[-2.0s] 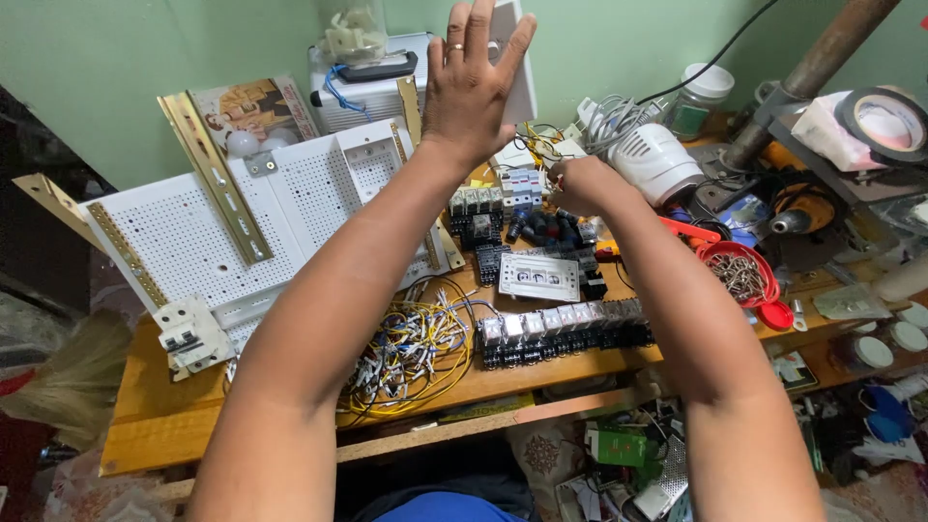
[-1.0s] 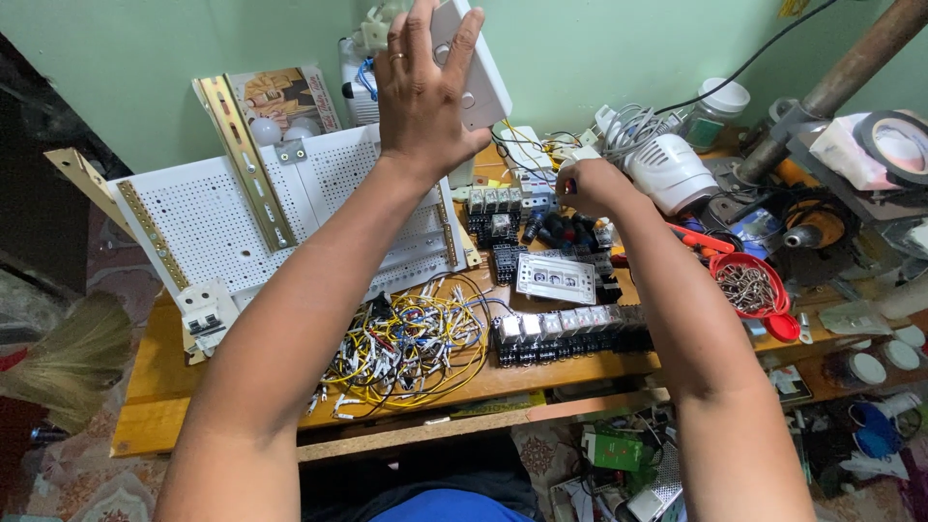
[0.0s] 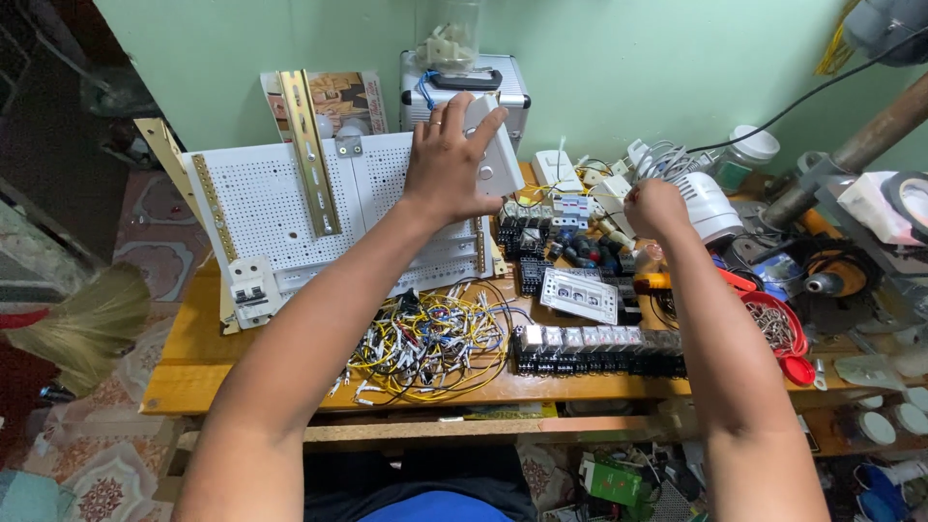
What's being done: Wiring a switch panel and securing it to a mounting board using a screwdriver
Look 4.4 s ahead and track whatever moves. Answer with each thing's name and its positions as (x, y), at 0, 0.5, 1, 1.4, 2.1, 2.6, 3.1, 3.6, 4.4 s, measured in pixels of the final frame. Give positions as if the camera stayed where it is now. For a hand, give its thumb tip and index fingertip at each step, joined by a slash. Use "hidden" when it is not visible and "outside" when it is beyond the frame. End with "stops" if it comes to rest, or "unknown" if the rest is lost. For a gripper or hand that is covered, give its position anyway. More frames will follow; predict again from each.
white switch box with yellow and black wires: (494, 157) (517, 159) (491, 141) (418, 243) (373, 414) (369, 430) (382, 429) (385, 427) (392, 411)
white switch cover frame: hidden hidden hidden hidden (341, 406) (345, 425) (344, 417) (358, 414) (353, 387)
orange and blue screwdriver: hidden hidden (647, 204) (538, 248) (436, 413) (425, 426) (435, 432) (436, 427) (427, 429)
cream power outlet box: (615, 199) (616, 201) (615, 201) (620, 221) stops
left hand: (501, 201)/(501, 113) (523, 208)/(529, 120) (507, 196)/(488, 90) (459, 330)/(379, 184) (321, 475)/(345, 353) (353, 483)/(350, 386) (361, 416)/(353, 388) (347, 431)/(352, 380) (382, 384)/(351, 373)
right hand: (631, 201)/(639, 215) (643, 225)/(643, 208) (622, 227)/(610, 200) (513, 245)/(477, 209) (403, 483)/(394, 368) (379, 478)/(386, 383) (382, 482)/(406, 397) (385, 477)/(406, 406) (399, 439)/(392, 397)

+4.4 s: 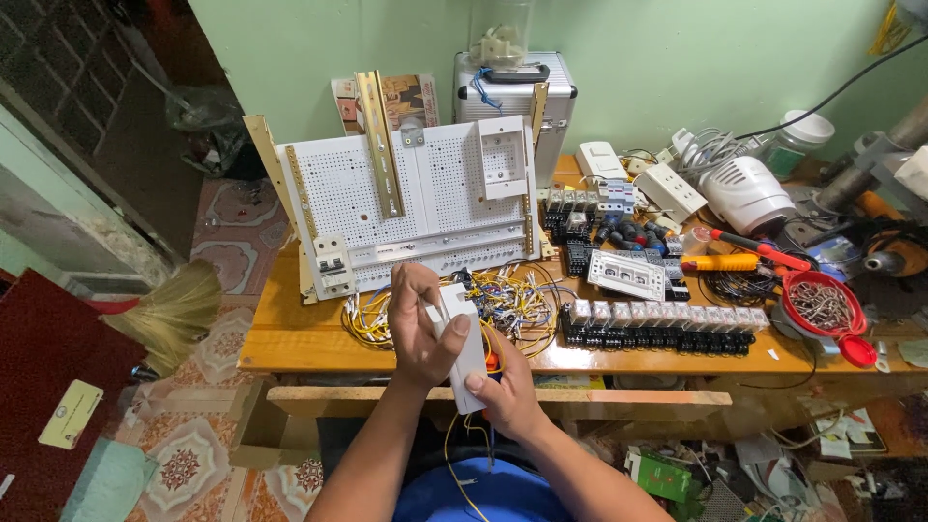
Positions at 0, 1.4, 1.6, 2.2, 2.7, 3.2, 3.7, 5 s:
white switch box with yellow and black wires: (464, 348) (477, 283) (478, 280) (481, 275) (477, 275) (473, 277) (504, 245) (444, 280)
white switch cover frame: (435, 319) (456, 255) (455, 252) (459, 254) (448, 257) (441, 259) (443, 260) (465, 316)
orange and blue screwdriver: (492, 371) (507, 316) (509, 314) (510, 308) (510, 305) (511, 303) (512, 325) (494, 318)
left hand: (461, 315)/(432, 310) (452, 277)/(464, 246) (448, 275)/(458, 243) (457, 276)/(478, 309) (448, 274)/(469, 310) (445, 278)/(465, 271) (418, 249)/(432, 237) (412, 270)/(442, 257)
right hand: (469, 374)/(458, 346) (465, 315)/(480, 290) (466, 310)/(483, 287) (469, 304)/(488, 284) (463, 304)/(486, 278) (459, 300)/(487, 272) (513, 255)/(490, 269) (452, 320)/(476, 273)

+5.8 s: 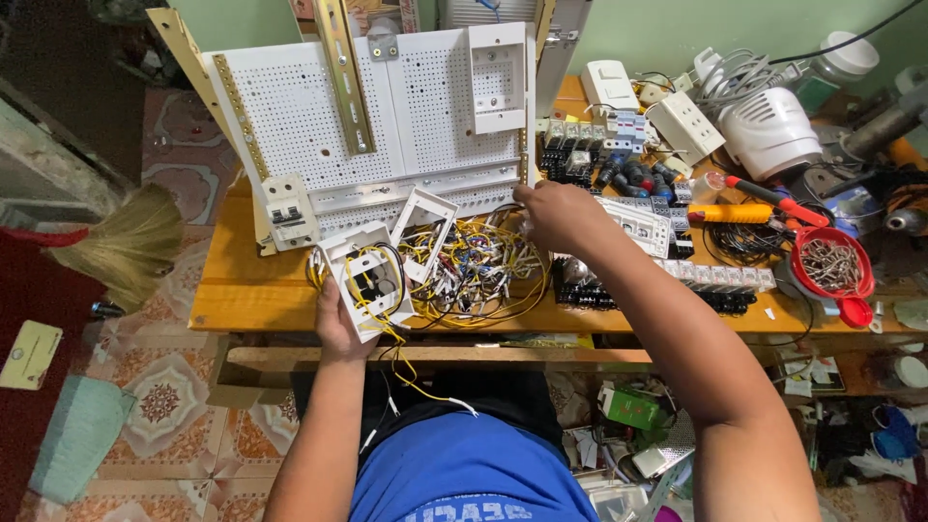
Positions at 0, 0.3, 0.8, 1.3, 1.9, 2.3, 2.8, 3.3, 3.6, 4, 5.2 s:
orange and blue screwdriver: hidden hidden hidden hidden hidden hidden hidden (740, 211) (733, 217) (714, 219) (719, 226)
left hand: (326, 274)/(354, 239) (336, 273)/(379, 243) (337, 286)/(383, 252) (338, 281)/(385, 252) (338, 282)/(385, 253) (329, 282)/(395, 265) (333, 280)/(393, 259) (333, 279)/(388, 256) (336, 279)/(387, 254) (338, 281)/(385, 252) (341, 286)/(385, 253)
right hand: (533, 236)/(520, 199) (530, 233)/(526, 210) (677, 200)/(669, 168) (689, 249)/(680, 227) (698, 249)/(691, 226) (694, 244)/(696, 224) (699, 237)/(705, 211) (719, 222)/(709, 208) (714, 233)/(700, 205) (696, 244)/(695, 217) (689, 245)/(694, 223)

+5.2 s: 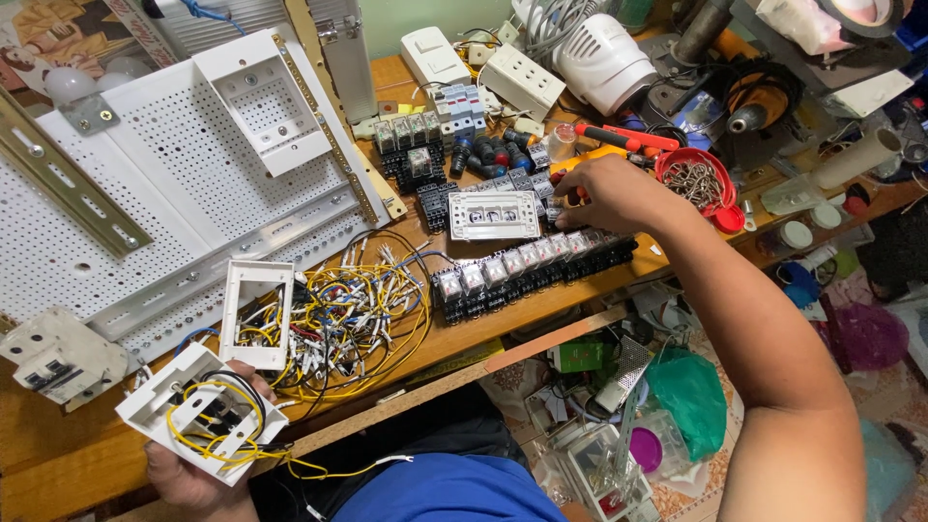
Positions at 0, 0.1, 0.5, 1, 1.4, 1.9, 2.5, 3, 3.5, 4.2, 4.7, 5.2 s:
left hand: (157, 445)/(220, 363) (157, 445)/(220, 363) (157, 443)/(221, 361) (158, 440)/(221, 358) (160, 439)/(223, 357) (162, 435)/(222, 356) (165, 435)/(225, 355) (167, 437)/(227, 356) (172, 434)/(231, 352) (179, 427)/(235, 348) (181, 426)/(237, 347) (176, 441)/(216, 357)
right hand: (558, 222)/(558, 195) (558, 223)/(557, 193) (559, 224)/(559, 194) (559, 224)/(557, 194) (557, 223)/(557, 194) (558, 222)/(557, 196) (558, 221)/(557, 194) (559, 220)/(560, 196) (565, 224)/(564, 198) (566, 222)/(562, 200) (562, 223)/(562, 202) (569, 223)/(580, 207)

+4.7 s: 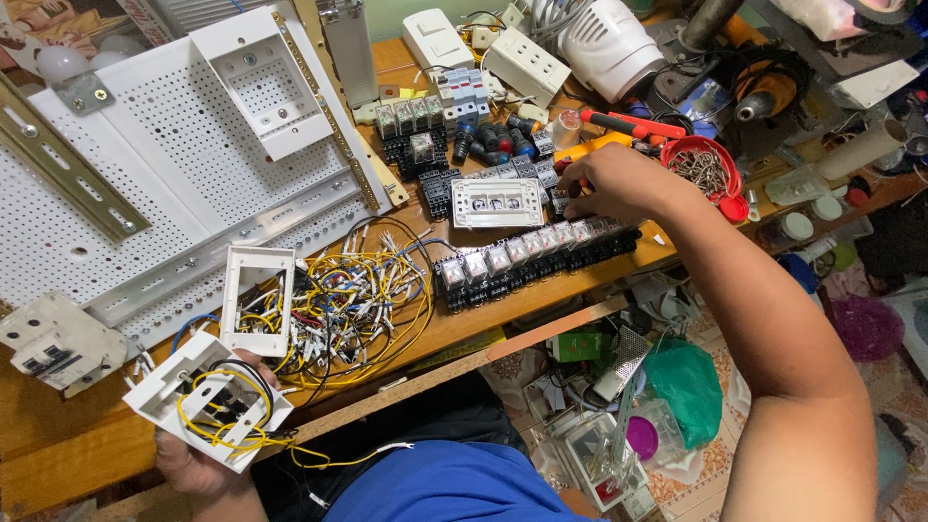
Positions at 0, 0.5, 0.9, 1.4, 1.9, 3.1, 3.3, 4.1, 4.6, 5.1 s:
white switch box with yellow and black wires: (209, 402) (217, 402) (232, 395) (236, 391) (242, 388) (241, 394) (243, 393) (151, 192) (188, 198) (188, 194)
orange and blue screwdriver: hidden hidden hidden hidden (575, 390) outside outside (296, 185) (271, 218) (287, 201)
left hand: (180, 416)/(236, 336) (174, 430)/(214, 346) (195, 427)/(214, 355) (198, 420)/(214, 349) (197, 411)/(218, 349) (197, 410)/(208, 347) (203, 418)/(224, 349) (58, 182)/(154, 141) (126, 199)/(179, 146) (117, 191)/(168, 155)
right hand: (564, 212)/(564, 191) (571, 212)/(582, 197) (585, 199)/(588, 184) (579, 217)/(579, 179) (514, 399)/(525, 386) outside outside (258, 169)/(260, 144) (214, 229)/(228, 171) (251, 197)/(235, 182)

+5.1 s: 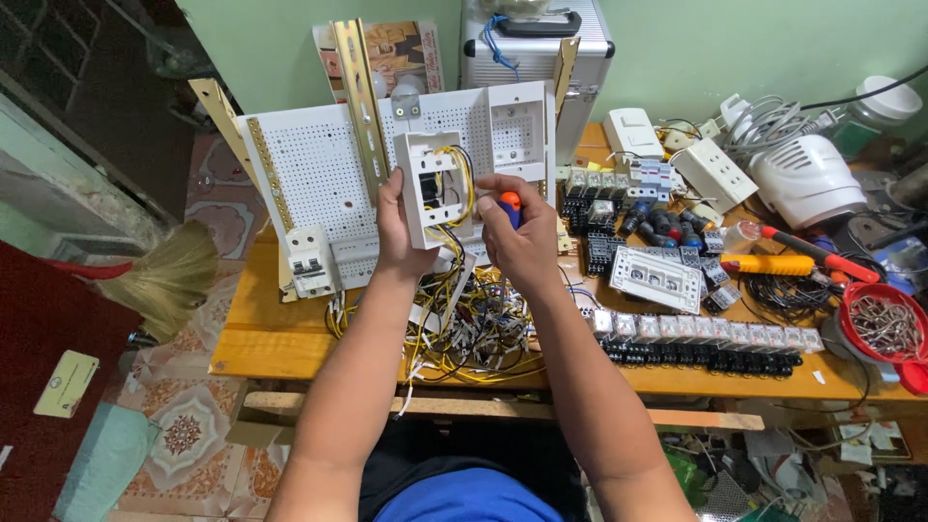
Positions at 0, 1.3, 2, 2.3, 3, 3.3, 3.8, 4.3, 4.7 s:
white switch box with yellow and black wires: (435, 188) (420, 205) (456, 212) (455, 170) (401, 151) (423, 148) (455, 147) stops
orange and blue screwdriver: (508, 215) (516, 251) (523, 239) (526, 238) (513, 237) (547, 237) (540, 220) (526, 228) (527, 227)
left hand: (400, 172)/(435, 158) (387, 190)/(431, 158) (433, 213)/(477, 174) (411, 186)/(415, 131) (428, 181)/(372, 122) (446, 187)/(399, 126) (461, 184)/(423, 132) (473, 194)/(418, 135) (472, 195)/(416, 136)
right hand: (486, 203)/(479, 189) (529, 206)/(499, 209) (523, 184)/(522, 192) (519, 194)/(522, 189) (510, 201)/(513, 171) (543, 196)/(547, 174) (562, 228)/(571, 224) (542, 235)/(548, 236) (542, 234)/(549, 233)

